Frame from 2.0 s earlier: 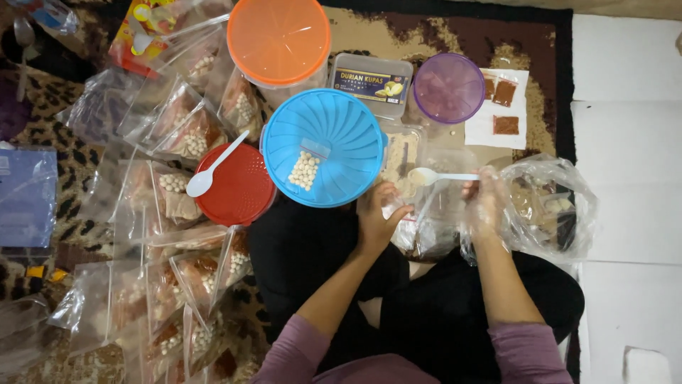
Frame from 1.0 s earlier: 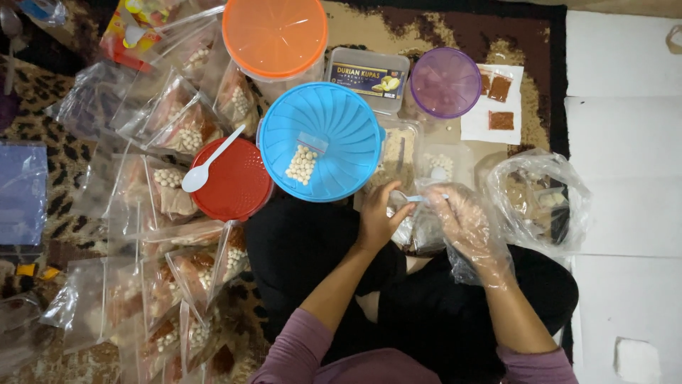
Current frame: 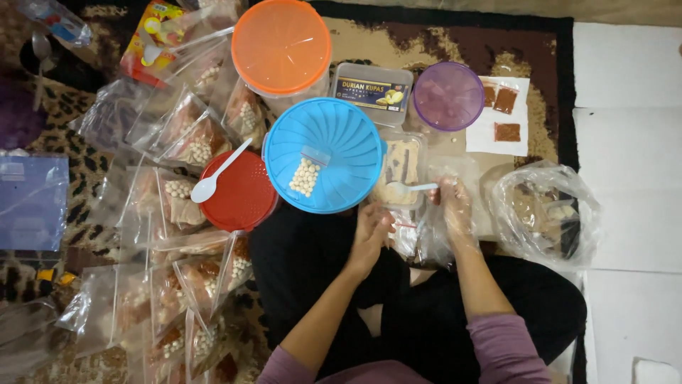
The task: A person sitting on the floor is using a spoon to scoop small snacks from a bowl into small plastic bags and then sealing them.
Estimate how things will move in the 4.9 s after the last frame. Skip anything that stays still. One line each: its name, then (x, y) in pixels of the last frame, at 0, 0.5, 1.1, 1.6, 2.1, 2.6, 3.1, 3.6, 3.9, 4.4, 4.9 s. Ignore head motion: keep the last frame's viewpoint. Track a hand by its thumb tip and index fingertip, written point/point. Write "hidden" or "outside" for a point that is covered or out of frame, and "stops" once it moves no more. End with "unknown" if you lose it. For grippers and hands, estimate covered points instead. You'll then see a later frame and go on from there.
white plastic spoon: (411, 188) (434, 186) (416, 209) (419, 179) (421, 189) (411, 204) (427, 185) (415, 194) (420, 191) (413, 201) (429, 183)
left hand: (384, 217)/(379, 203) (408, 215)/(394, 195) (413, 218)/(399, 195) (401, 212)/(380, 193) (399, 209)/(382, 196) (406, 215)/(389, 197) (398, 209)/(379, 191) (398, 208)/(380, 196) (399, 209)/(378, 194) (405, 213)/(385, 194) (399, 209)/(381, 194)
right hand: (445, 180)/(436, 179) (476, 182)/(468, 185) (436, 201)/(428, 204) (459, 184)/(448, 182) (457, 187)/(451, 187) (432, 195)/(423, 195) (467, 184)/(454, 182) (449, 189)/(438, 190) (456, 189)/(449, 188) (447, 194)/(437, 196) (472, 184)/(459, 182)

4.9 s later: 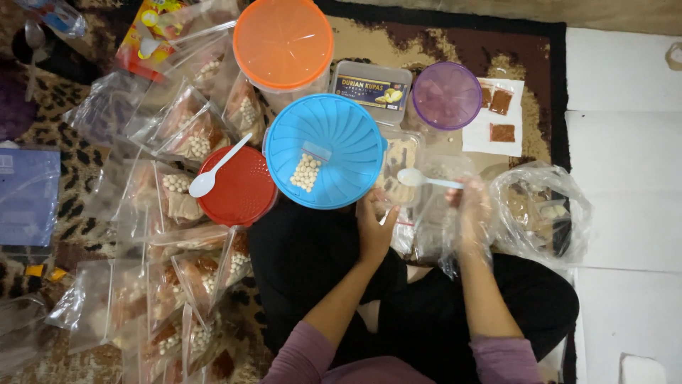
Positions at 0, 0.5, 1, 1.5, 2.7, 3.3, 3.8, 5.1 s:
white plastic spoon: (426, 180) (410, 184) (421, 193) (425, 192) (405, 179) stops
small zip bag of beige powder: (383, 210) (381, 208) (385, 210) (385, 210) (414, 208) (422, 210) (438, 235) (447, 275)
left hand: (397, 206)/(380, 191) (397, 205)/(378, 190) (402, 209)/(384, 192) (402, 210)/(382, 191) (411, 192)/(425, 190) (419, 188)/(436, 204) (430, 213)/(445, 241) (441, 282)/(428, 277)
right hand: (468, 182)/(456, 180) (447, 187)/(436, 185) (471, 186)/(457, 187) (473, 184)/(459, 184) (438, 210)/(450, 211) (444, 201)/(443, 177) (448, 252)/(443, 236) (477, 281)/(477, 276)

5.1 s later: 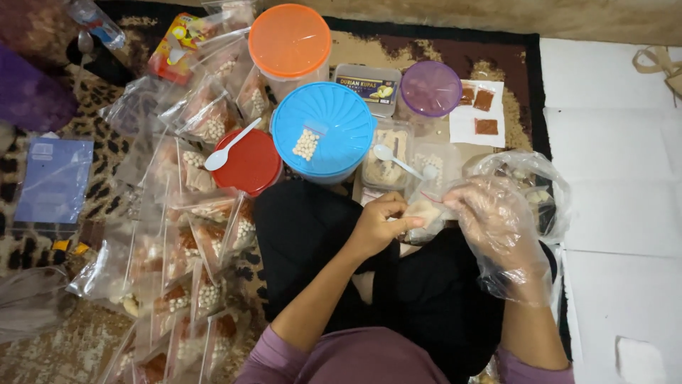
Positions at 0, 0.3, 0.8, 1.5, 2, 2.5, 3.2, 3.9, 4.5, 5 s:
white plastic spoon: (396, 161) (396, 161) (396, 161) (396, 161) (393, 166) (412, 160) (406, 187) (410, 174) (390, 168) (394, 166)
small zip bag of beige powder: (424, 211) (422, 213) (398, 200) (373, 190) (375, 187) (383, 187) (391, 195) (385, 197) (383, 193) (392, 191)
left hand: (422, 224)/(412, 224) (415, 222)/(412, 219) (412, 215)/(401, 180) (383, 194)/(377, 174) (386, 187)/(381, 169) (393, 189)/(384, 170) (404, 199)/(391, 175) (386, 190)/(383, 179) (374, 184)/(377, 180) (384, 180)/(386, 182)
right hand: (444, 201)/(445, 200) (435, 204)/(439, 206) (405, 204)/(406, 203) (409, 181)/(418, 168) (416, 176)/(414, 175) (443, 174)/(437, 173) (423, 188)/(430, 191) (448, 180)/(445, 177) (417, 177)/(415, 176) (400, 193)/(406, 197)

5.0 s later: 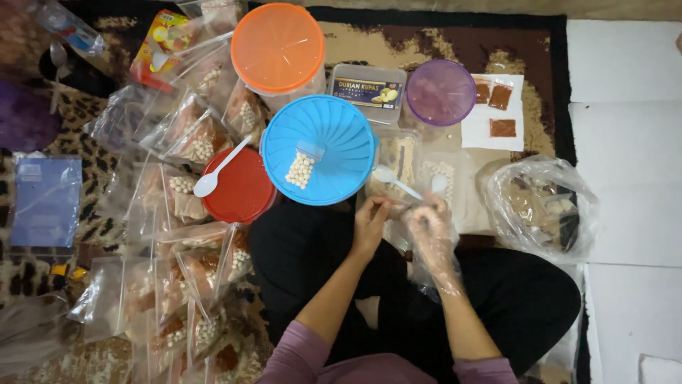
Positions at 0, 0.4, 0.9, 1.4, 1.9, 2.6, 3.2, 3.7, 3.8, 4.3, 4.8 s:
small zip bag of beige powder: (397, 213) (403, 213) (401, 225) (404, 253) (405, 265) (404, 283) (408, 273) (404, 285) (404, 285) (402, 293) (400, 301)
left hand: (388, 200)/(391, 201) (387, 198)/(390, 200) (391, 212)/(395, 213) (411, 266)/(389, 273) (406, 281)/(402, 274) (406, 279)/(409, 270) (407, 283)/(406, 275) (409, 274)/(408, 271) (410, 273)/(409, 271) (402, 274)/(400, 272) (400, 283)/(398, 286)
right hand: (406, 217)/(412, 221) (420, 214)/(429, 218) (407, 209)/(408, 212) (417, 257)/(415, 251) (406, 283)/(416, 262) (412, 283)/(409, 276) (410, 281)/(412, 263) (415, 276)/(414, 273) (416, 275)/(415, 273) (413, 278)/(411, 283) (407, 287)/(409, 294)

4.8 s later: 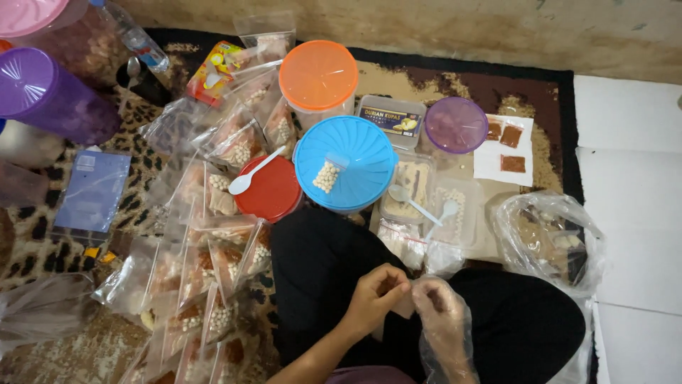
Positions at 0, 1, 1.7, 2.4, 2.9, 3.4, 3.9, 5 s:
small zip bag of beige powder: (406, 300) (402, 305) (331, 184) (331, 169) (330, 172) (319, 157) (313, 161) (313, 161)
left hand: (408, 284)/(406, 287) (406, 294)/(400, 296) (331, 197)/(321, 177) (343, 206)/(338, 168) (337, 178)/(326, 171) (335, 168)/(317, 149) (435, 282)/(431, 279) (444, 270)/(441, 266)
right hand: (414, 288)/(415, 296) (407, 295)/(409, 305) (424, 279)/(417, 271) (429, 282)/(421, 276) (420, 290)/(411, 283) (454, 285)/(445, 280) (595, 301)/(560, 279) (477, 232)/(491, 220)

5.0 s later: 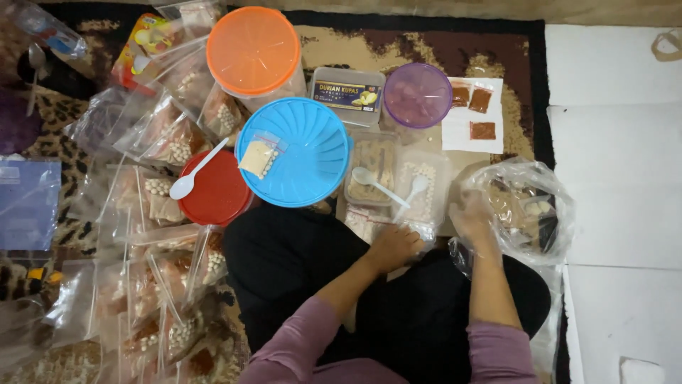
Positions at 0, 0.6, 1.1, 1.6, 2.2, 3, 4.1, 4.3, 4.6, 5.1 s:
empty small clear zip bag: (410, 237) (374, 280) (346, 231) (380, 276) (372, 312) (363, 280) (343, 269) (341, 273) (347, 258) (378, 217)
clear rectangular container lid: (439, 190) (455, 189) (374, 172) stops
left hand: (417, 249)/(414, 246) (359, 283)/(359, 287) (326, 264)/(330, 269) (360, 309)/(357, 299) (366, 298)/(372, 298) (361, 305)/(361, 307) (388, 327)/(392, 300) (386, 345)/(402, 291) (382, 325)/(398, 279) (384, 226)/(384, 203)
right hand: (448, 208)/(462, 194) (482, 206)/(484, 195) (399, 204)/(406, 186) (391, 271)/(387, 272) (375, 298)/(373, 309) (370, 304)/(372, 314) (365, 313)/(369, 291) (380, 300)/(373, 299) (373, 294)/(376, 286) (403, 163)/(405, 145)

